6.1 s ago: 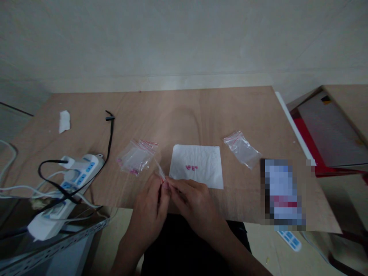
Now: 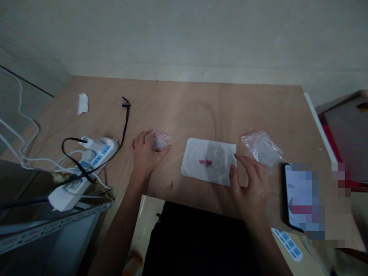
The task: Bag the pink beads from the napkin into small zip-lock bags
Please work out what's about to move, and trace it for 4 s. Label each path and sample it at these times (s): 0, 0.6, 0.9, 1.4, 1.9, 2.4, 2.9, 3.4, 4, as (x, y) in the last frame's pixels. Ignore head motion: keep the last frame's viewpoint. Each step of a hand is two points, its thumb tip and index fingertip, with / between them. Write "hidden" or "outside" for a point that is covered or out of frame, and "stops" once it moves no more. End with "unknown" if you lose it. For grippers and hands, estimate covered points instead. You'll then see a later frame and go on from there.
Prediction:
small clear zip-lock bag: (160, 141) (161, 141) (178, 150) (193, 147) (197, 160) (205, 172) (192, 160) (204, 175) (207, 189)
left hand: (167, 146)/(155, 134) (170, 148)/(160, 133) (186, 157)/(176, 137) (194, 162)/(194, 159) (197, 163)/(200, 170) (204, 175)/(207, 183) (197, 176)/(197, 185) (192, 179)/(192, 190) (198, 175)/(197, 193)
right hand: (233, 166)/(233, 157) (213, 166)/(212, 158) (188, 154)/(184, 152) (197, 170)/(187, 157) (202, 176)/(192, 162) (205, 178)/(195, 172) (203, 180)/(198, 176) (217, 174)/(212, 177) (195, 217)/(202, 164)

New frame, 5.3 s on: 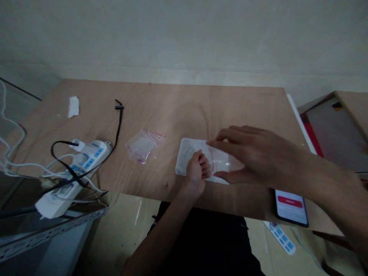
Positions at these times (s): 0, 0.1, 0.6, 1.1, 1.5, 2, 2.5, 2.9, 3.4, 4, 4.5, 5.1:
small clear zip-lock bag: (223, 160) hidden (247, 142) (250, 148) (250, 148) (250, 148) (250, 148) (250, 148) (250, 148) (250, 148) (250, 148) hidden
small clear zip-lock bag: hidden hidden hidden (150, 142) (149, 145) (179, 160) (197, 162) (210, 171) (217, 171) (219, 174) (210, 166) (229, 154)
left hand: (199, 147)/(207, 160) (204, 146)/(204, 160) (209, 152)/(208, 155) (160, 145)/(143, 132) (146, 141)/(146, 140) (167, 154)/(172, 154) (203, 166)/(206, 176) (209, 169)/(211, 178) (204, 173)/(205, 185) (205, 167)/(200, 185) (192, 145)/(207, 154) (197, 145)/(198, 158)
right hand: (217, 171)/(211, 153) (242, 147)/(242, 124) (236, 146)/(248, 137) (244, 145)/(265, 133) (244, 146)/(258, 135) (189, 161)/(184, 156) (211, 176)/(201, 164) (212, 181)/(207, 166) (228, 170)/(225, 164) (207, 190)/(210, 161) (205, 174)/(198, 160) (220, 162)/(215, 149)

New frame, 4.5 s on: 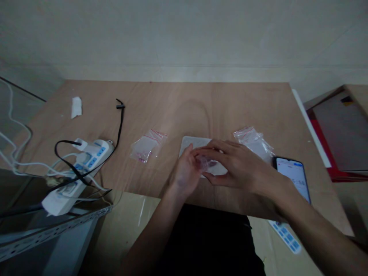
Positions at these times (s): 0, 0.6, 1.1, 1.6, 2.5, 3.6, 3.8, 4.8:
small clear zip-lock bag: (210, 164) (229, 151) (250, 138) (256, 145) stops
small clear zip-lock bag: hidden hidden hidden hidden (150, 143) (191, 155) (194, 156) (215, 181)
left hand: (193, 143)/(208, 152) (198, 144)/(199, 156) (211, 148)/(208, 151) (191, 144)/(189, 145) (146, 145)/(148, 143) (194, 157)/(192, 163) (197, 158)/(196, 166) (203, 169)/(201, 185)
right hand: (206, 172)/(198, 158) (221, 160)/(215, 147) (241, 144)/(252, 132) (246, 144)/(262, 131) (244, 152)/(252, 133) (199, 171)/(191, 160) (198, 171)/(194, 162) (204, 201)/(205, 162)

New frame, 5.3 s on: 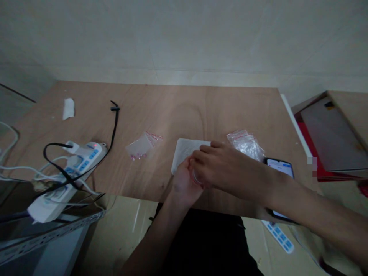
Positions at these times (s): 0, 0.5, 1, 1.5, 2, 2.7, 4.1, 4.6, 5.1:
small clear zip-lock bag: (196, 174) (212, 159) (239, 142) (240, 142) (240, 142) (240, 142) (240, 142) (240, 142) hidden
small clear zip-lock bag: (140, 147) (140, 147) (140, 147) (140, 147) (144, 143) (169, 152) (196, 174) (201, 164) (208, 154)
right hand: (200, 171)/(198, 174) (208, 170)/(205, 151) (233, 145)/(244, 136) (233, 145)/(250, 136) (238, 145)/(257, 134) (181, 162)/(174, 159) (184, 195)/(187, 163) (190, 163)/(191, 175) (206, 162)/(202, 145)

